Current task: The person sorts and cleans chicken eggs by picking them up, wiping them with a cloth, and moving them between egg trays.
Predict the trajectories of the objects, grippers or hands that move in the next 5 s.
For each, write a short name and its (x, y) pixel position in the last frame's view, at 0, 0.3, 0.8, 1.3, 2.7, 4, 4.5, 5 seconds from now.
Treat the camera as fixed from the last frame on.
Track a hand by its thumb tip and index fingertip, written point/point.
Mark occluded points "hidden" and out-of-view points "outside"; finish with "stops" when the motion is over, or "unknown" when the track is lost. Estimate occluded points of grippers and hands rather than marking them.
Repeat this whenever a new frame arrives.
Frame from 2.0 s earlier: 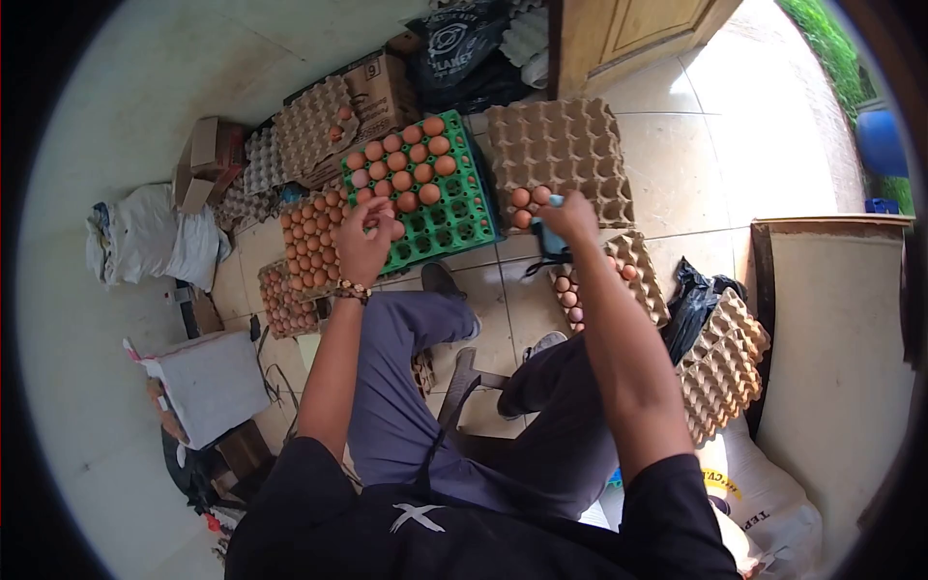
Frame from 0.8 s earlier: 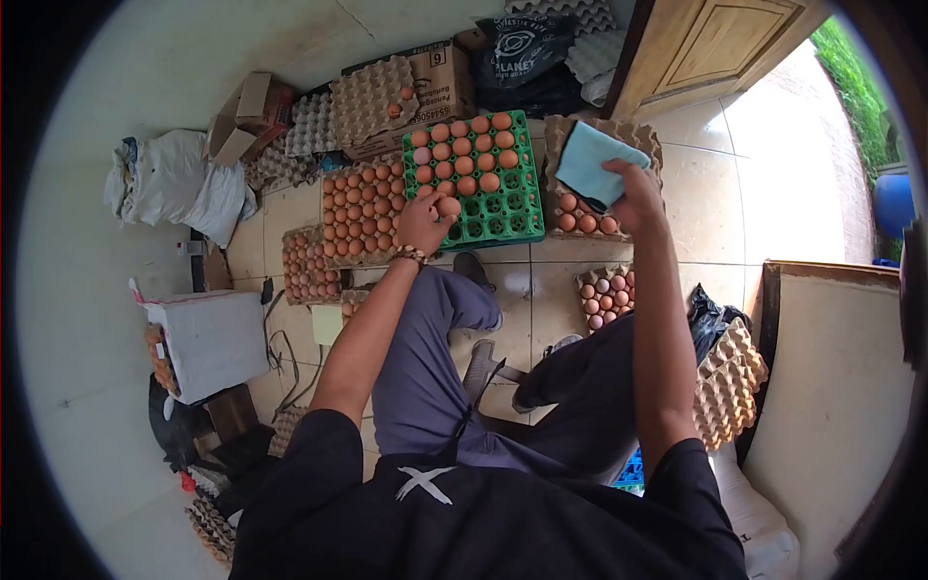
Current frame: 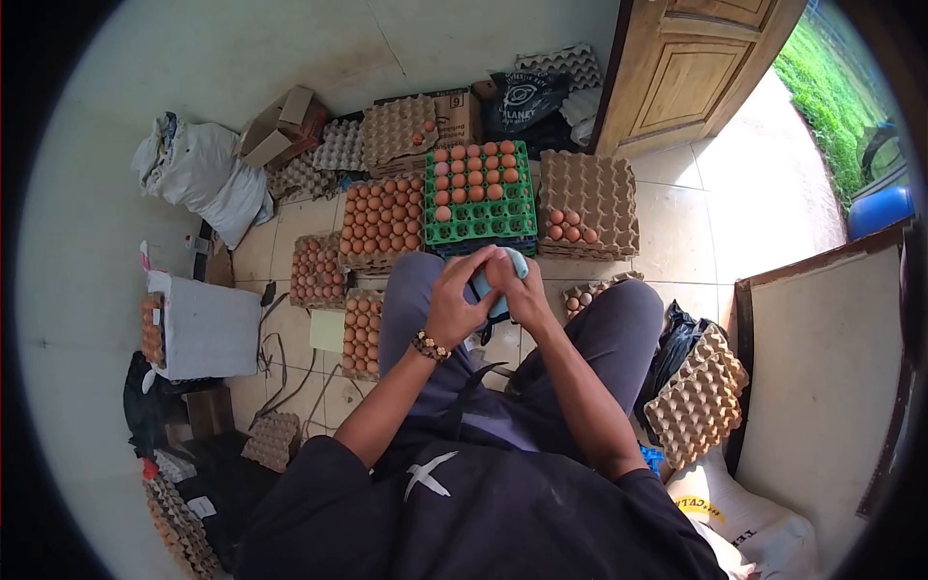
light blue cloth: (500, 284) (508, 282) (500, 291) (505, 289) (506, 282) (554, 241) (591, 237) (592, 240)
brown egg: (493, 271) (499, 275) (492, 277) (496, 272) (501, 271) hidden hidden (588, 216)
left hand: (499, 292)/(492, 248) (498, 293)/(499, 261) (495, 279)/(492, 249) (502, 271)/(501, 250) (503, 287)/(511, 255) (502, 226)/(496, 218) (444, 214)/(431, 205) (448, 216)/(436, 206)
right hand: (498, 253)/(494, 260) (509, 244)/(500, 252) (496, 251)/(483, 255) (504, 250)/(486, 256) (513, 238)/(489, 245) (533, 221)/(530, 208) (592, 215)/(600, 206) (586, 214)/(595, 208)

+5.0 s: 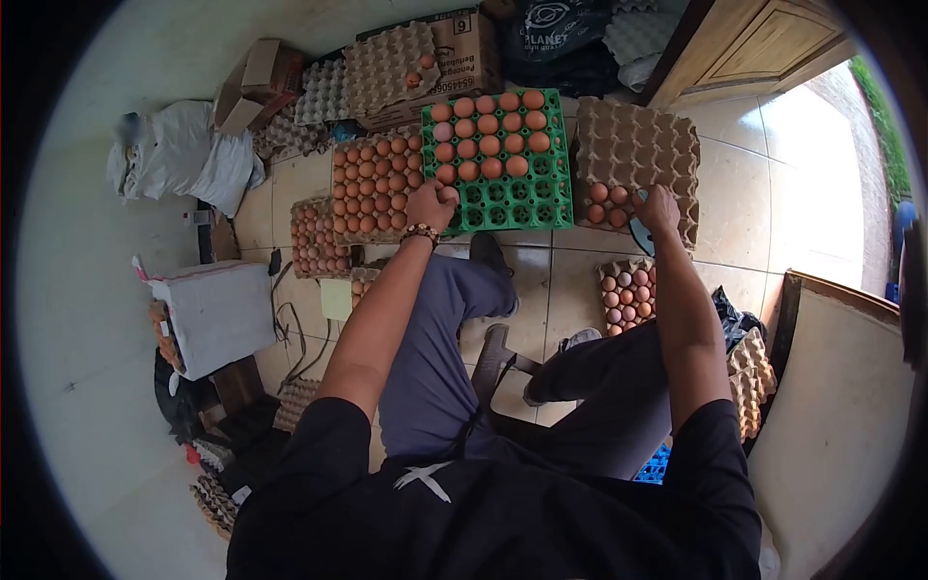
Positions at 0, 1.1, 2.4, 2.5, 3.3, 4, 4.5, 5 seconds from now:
light blue cloth: (642, 232) (530, 379) (547, 365) (544, 368) (554, 375) (711, 300) (651, 321) (679, 313)
brown egg: (447, 194) (511, 352) (537, 351) (538, 354) (518, 336) (736, 281) (700, 299) (676, 310)
left hand: (455, 200)/(438, 185) (515, 385)/(512, 343) (547, 392)/(539, 348) (550, 395)/(539, 350) (491, 333)/(510, 317) (462, 306)/(448, 280) (450, 298)/(441, 272) (445, 294)/(438, 267)
right hand: (638, 198)/(649, 189) (521, 357)/(509, 335) (553, 321)/(532, 305) (554, 324)/(531, 307) (535, 380)/(534, 340) (754, 291)/(734, 278) (643, 312)/(652, 314) (675, 308)/(688, 309)

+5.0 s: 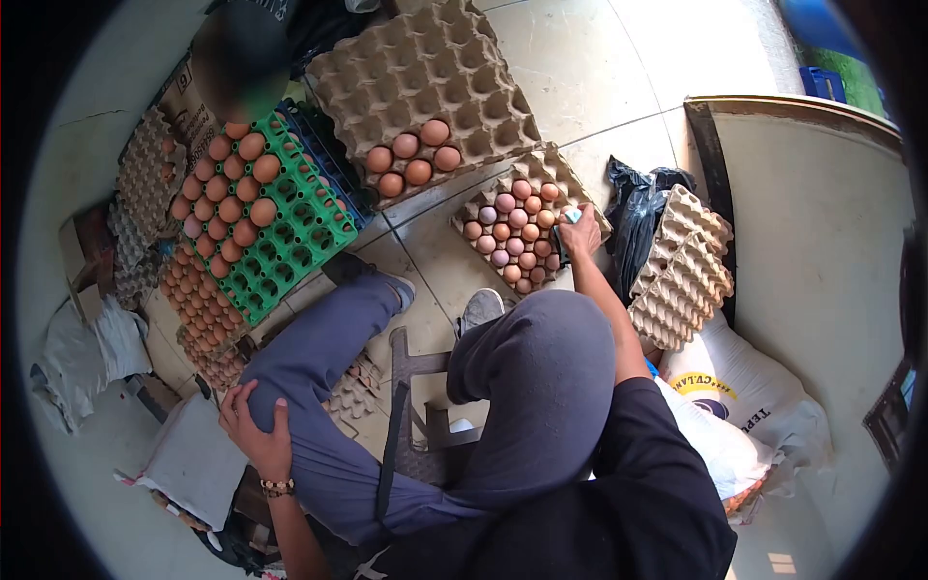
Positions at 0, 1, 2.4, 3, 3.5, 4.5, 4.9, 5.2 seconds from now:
light blue cloth: (571, 219) (570, 189) (402, 470) (381, 486) (382, 459) (383, 474) (384, 465) (380, 483)
brown egg: (262, 212) (262, 212) (353, 505) (365, 475) (373, 460) (365, 458) (369, 459) (368, 468)
left hand: (277, 405)/(253, 386) (249, 287)/(226, 260) (374, 537)/(339, 529) (378, 516)/(350, 520) (390, 513)/(359, 516) (382, 499)/(343, 484) (391, 507)/(349, 498) (389, 509)/(346, 492)
right hand: (563, 216)/(580, 209) (569, 160)/(595, 182) (393, 474)/(374, 447) (353, 480)/(351, 473) (360, 449)/(354, 439) (354, 467)/(354, 457) (354, 459)/(352, 441) (351, 475)/(350, 467)

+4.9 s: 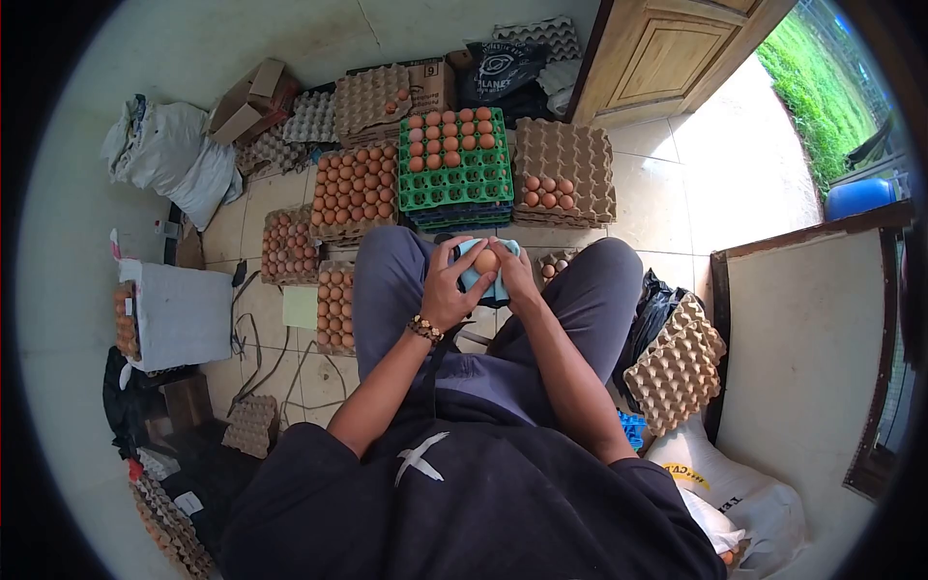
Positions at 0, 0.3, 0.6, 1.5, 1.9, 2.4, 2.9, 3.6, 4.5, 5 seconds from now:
light blue cloth: (490, 271) (484, 274) (492, 277) (509, 286) (610, 271) (604, 343) (597, 321) (596, 310) (639, 223) (506, 175)
brown egg: (484, 261) (481, 264) (484, 261) (480, 237) (623, 225) hidden hidden (614, 291) hidden hidden
left hand: (492, 277)/(484, 242) (490, 278)/(479, 243) (493, 277)/(481, 244) (481, 261)/(478, 218) (507, 249)/(506, 204) (409, 232)/(404, 215) (392, 238)/(389, 219) (386, 238)/(385, 215) (452, 167)/(455, 148) (459, 167)/(454, 144)
right hand: (492, 239)/(484, 244) (488, 240)/(476, 251) (497, 234)/(486, 252) (494, 262)/(498, 229) (641, 229)/(613, 217) (615, 322)/(609, 326) (604, 307)/(612, 312) (606, 298)/(617, 292) (648, 223)/(649, 223) (509, 167)/(506, 167)

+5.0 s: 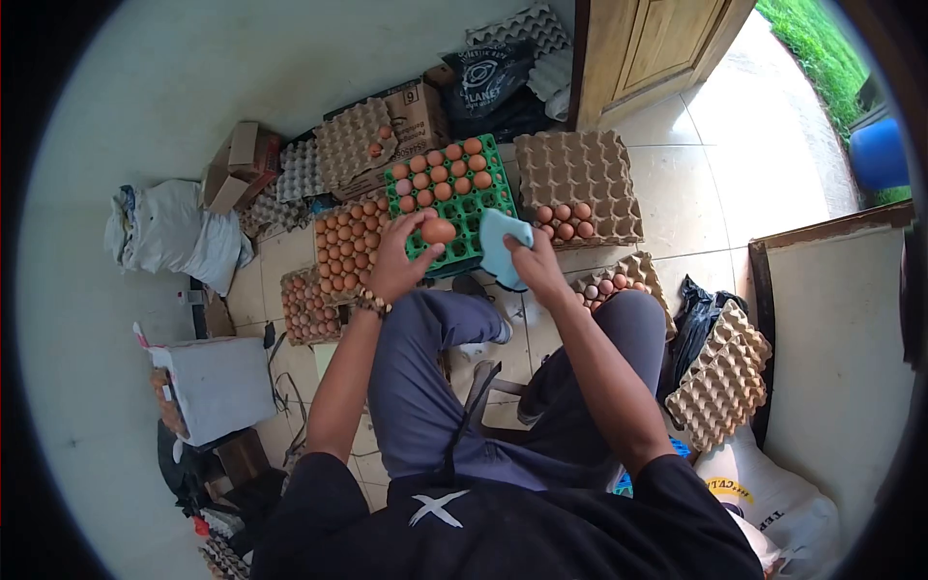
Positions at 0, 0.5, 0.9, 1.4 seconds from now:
light blue cloth: (503, 244) (481, 346) (487, 349) (491, 337)
brown egg: (438, 231) (473, 321) (484, 333) (485, 328)
left hand: (444, 249)/(434, 219) (480, 358)/(461, 317) (479, 348)/(474, 332) (489, 362)/(489, 331)
right hand: (505, 234)/(502, 231) (476, 308)/(461, 303) (489, 313)/(471, 314) (489, 300)/(473, 295)

